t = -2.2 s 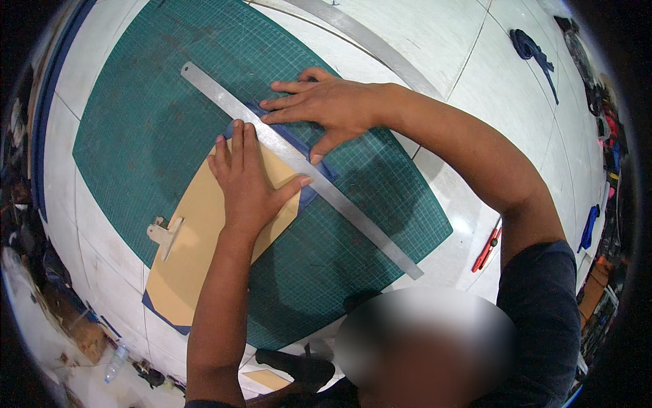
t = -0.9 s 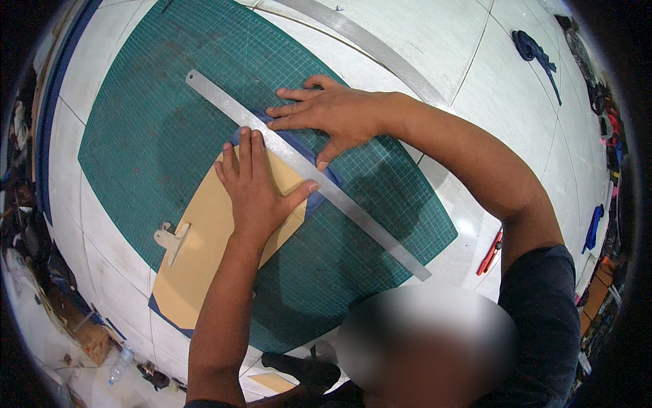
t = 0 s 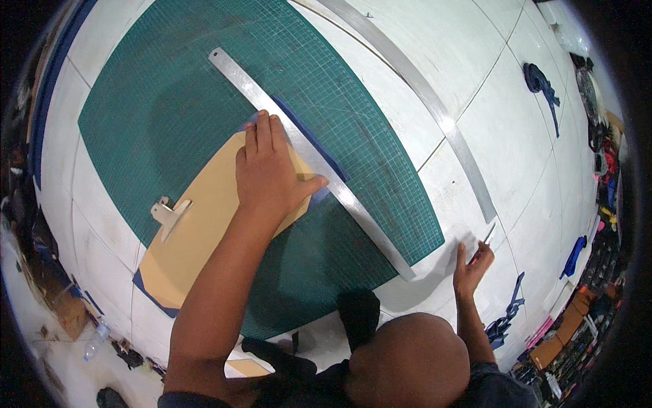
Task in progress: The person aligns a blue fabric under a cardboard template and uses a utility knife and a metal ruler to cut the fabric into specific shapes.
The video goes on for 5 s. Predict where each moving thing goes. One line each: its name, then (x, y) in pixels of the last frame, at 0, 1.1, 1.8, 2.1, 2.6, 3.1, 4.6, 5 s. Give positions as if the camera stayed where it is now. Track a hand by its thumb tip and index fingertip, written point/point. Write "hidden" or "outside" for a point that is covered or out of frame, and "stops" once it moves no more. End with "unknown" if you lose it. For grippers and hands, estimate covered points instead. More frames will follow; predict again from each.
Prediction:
short steel ruler: (318, 163) (311, 155) (312, 153) (306, 151) stops
red utility knife: (480, 251) (391, 209) (390, 205) (384, 192) (284, 119) (285, 117) (290, 125) (287, 118)
left hand: (317, 179)/(269, 116) (322, 181)/(268, 116) (321, 180)/(269, 116) (324, 181)/(270, 116) (304, 162)/(272, 115) (305, 160)/(273, 114) (303, 159)/(273, 115) (313, 163)/(273, 114)
right hand: (459, 246)/(477, 242) (371, 229)/(390, 215) (375, 228)/(394, 214) (380, 209)/(388, 194) (314, 151)/(323, 142) (313, 148)/(319, 137) (316, 156)/(323, 147) (316, 152)/(324, 136)

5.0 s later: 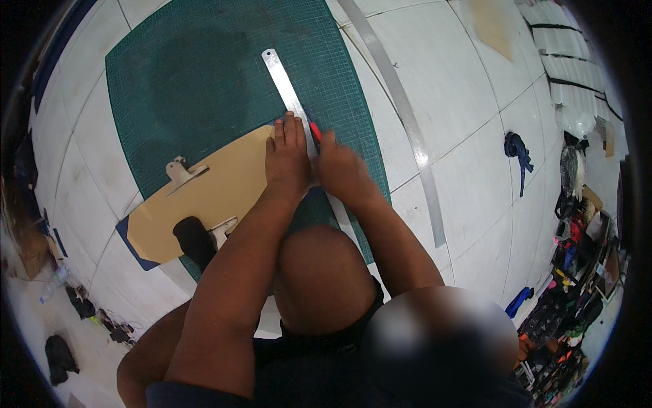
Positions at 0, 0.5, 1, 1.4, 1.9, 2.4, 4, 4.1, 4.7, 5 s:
red utility knife: (316, 133) (355, 218) (329, 146) (362, 139) (313, 133) (324, 161) (340, 194) (345, 203) (332, 134) (341, 130)
bunch of blue fabric strips: hidden (317, 149) (312, 139) (368, 125) (361, 142) (361, 142) (361, 142) (361, 142) (321, 134) (356, 129)
right hand: (320, 158)/(328, 148) (358, 240)/(367, 232) (319, 171)/(322, 161) (349, 157)/(356, 149) (314, 156)/(323, 150) (330, 185)/(338, 175) (347, 216)/(353, 207) (351, 222)/(356, 215) (326, 151)/(327, 142) (338, 149)/(347, 144)

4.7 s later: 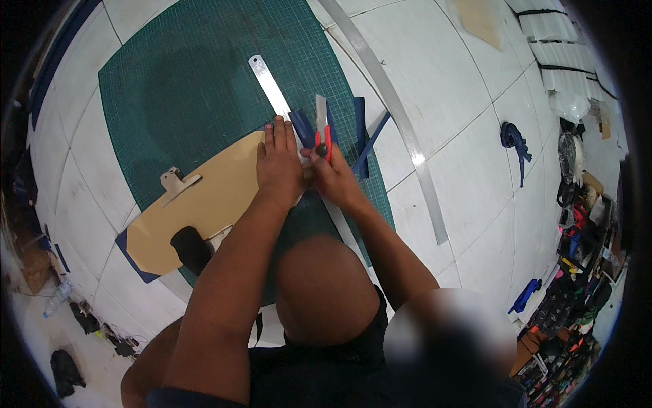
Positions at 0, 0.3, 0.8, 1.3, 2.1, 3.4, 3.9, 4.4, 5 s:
red utility knife: (323, 137) (332, 131) (304, 136) (351, 224) (302, 133) (303, 137) (307, 139) (314, 158) (320, 170)
bunch of blue fabric strips: (308, 134) (344, 127) (355, 138) stops
right hand: (318, 154)/(319, 145) (330, 151)/(339, 146) (310, 156)/(319, 150) (358, 242)/(363, 234) (309, 154)/(315, 149) (309, 161)/(317, 156) (313, 162)/(320, 156) (319, 178)/(326, 172) (329, 192)/(333, 184)

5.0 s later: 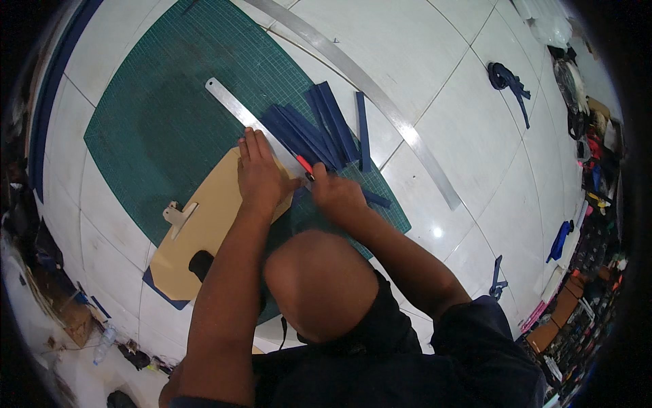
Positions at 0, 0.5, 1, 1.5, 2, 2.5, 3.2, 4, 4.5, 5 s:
short steel ruler: (293, 168) (293, 170) (293, 171) (299, 171) (296, 172) (289, 159) (383, 150) (390, 174) stops
red utility knife: (305, 165) (349, 135) (326, 114) (442, 137) (431, 169) (335, 197) (421, 220) (411, 231) (443, 248) (291, 112)
cardboard template clipped to blue fabric: (210, 221) (210, 221) (210, 221) (210, 221) (210, 221) (217, 223) (232, 211) (219, 218) (221, 219) (211, 229)
bunch of blue fabric strips: (318, 130) (314, 126) (347, 127) (487, 108) stops
blue fabric strip: (371, 196) (371, 196) (371, 196) (371, 196) (435, 156) (467, 113) stops
right hand: (319, 185)/(322, 176) (330, 155)/(354, 149) (345, 132)/(345, 125) (420, 153)/(434, 142) (409, 173)/(418, 175) (333, 215)/(347, 201) (403, 227)/(416, 225) (401, 242)/(415, 231) (431, 263)/(441, 253) (281, 146)/(300, 122)

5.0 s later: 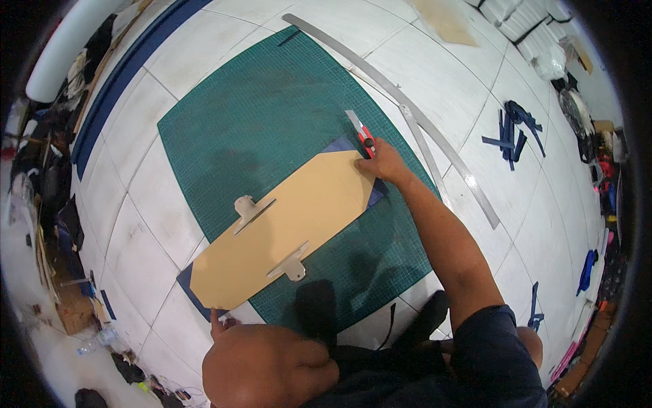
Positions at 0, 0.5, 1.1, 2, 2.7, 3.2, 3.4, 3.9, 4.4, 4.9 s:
short steel ruler: (428, 158) (428, 158) (428, 158) (428, 158) (428, 158) (428, 158) (428, 158) (428, 158) (437, 184) (430, 184)
red utility knife: (365, 138) (356, 136) (351, 137) (341, 128) (375, 121) (308, 185) (316, 187) (322, 192) (461, 237) (460, 232)
cardboard template clipped to blue fabric: (283, 226) (286, 225) (279, 223) (279, 221) (275, 213) (264, 211) (269, 211) (276, 211) (292, 213) (287, 216)
left hand: (302, 364)/(320, 347) (342, 390)/(363, 380) (211, 267)/(196, 256) (212, 254)/(208, 249) (217, 197)/(213, 189) (283, 150)/(271, 146) (287, 153)/(275, 144) (283, 155)/(280, 147) (347, 153)/(345, 149) (337, 172)/(344, 142)
right hand: (356, 164)/(370, 149) (351, 165)/(364, 148) (347, 166)/(359, 150) (342, 157)/(348, 141) (361, 137)/(372, 131) (302, 207)/(323, 193) (308, 206)/(328, 192) (318, 210)/(332, 193) (452, 244)/(462, 244) (441, 239)/(451, 238)

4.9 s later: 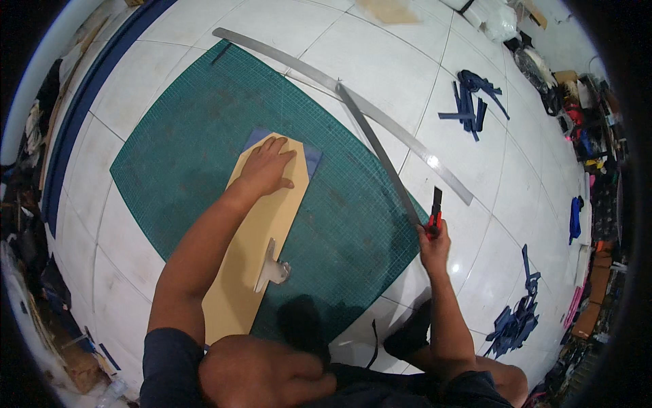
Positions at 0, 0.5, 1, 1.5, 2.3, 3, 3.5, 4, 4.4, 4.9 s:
short steel ruler: (392, 175) (301, 203) (298, 204) (296, 203) (296, 200) (297, 200) (298, 201) (298, 199) (299, 188) (301, 199)
red utility knife: (435, 217) (332, 230) (311, 252) (311, 253) (312, 256) (312, 256) (314, 254) (317, 177) (308, 172) (311, 196)
cardboard template clipped to blue fabric: (253, 237) (255, 232) (255, 231) (255, 231) (260, 230) (263, 228) (266, 229) (267, 222) stops
left hand: (293, 183)/(294, 150) (291, 185)/(281, 148) (295, 188)/(291, 145) (294, 188)/(287, 145) (294, 187)/(288, 145) (297, 192)/(288, 145) (298, 190)/(291, 145) (297, 194)/(290, 149) stops
right hand: (416, 228)/(427, 225) (316, 242)/(328, 240) (309, 270)/(322, 261) (309, 270)/(321, 259) (309, 271)/(322, 260) (309, 271)/(321, 259) (311, 269)/(322, 257) (315, 202)/(324, 198) (304, 195)/(315, 190) (312, 213)/(318, 211)

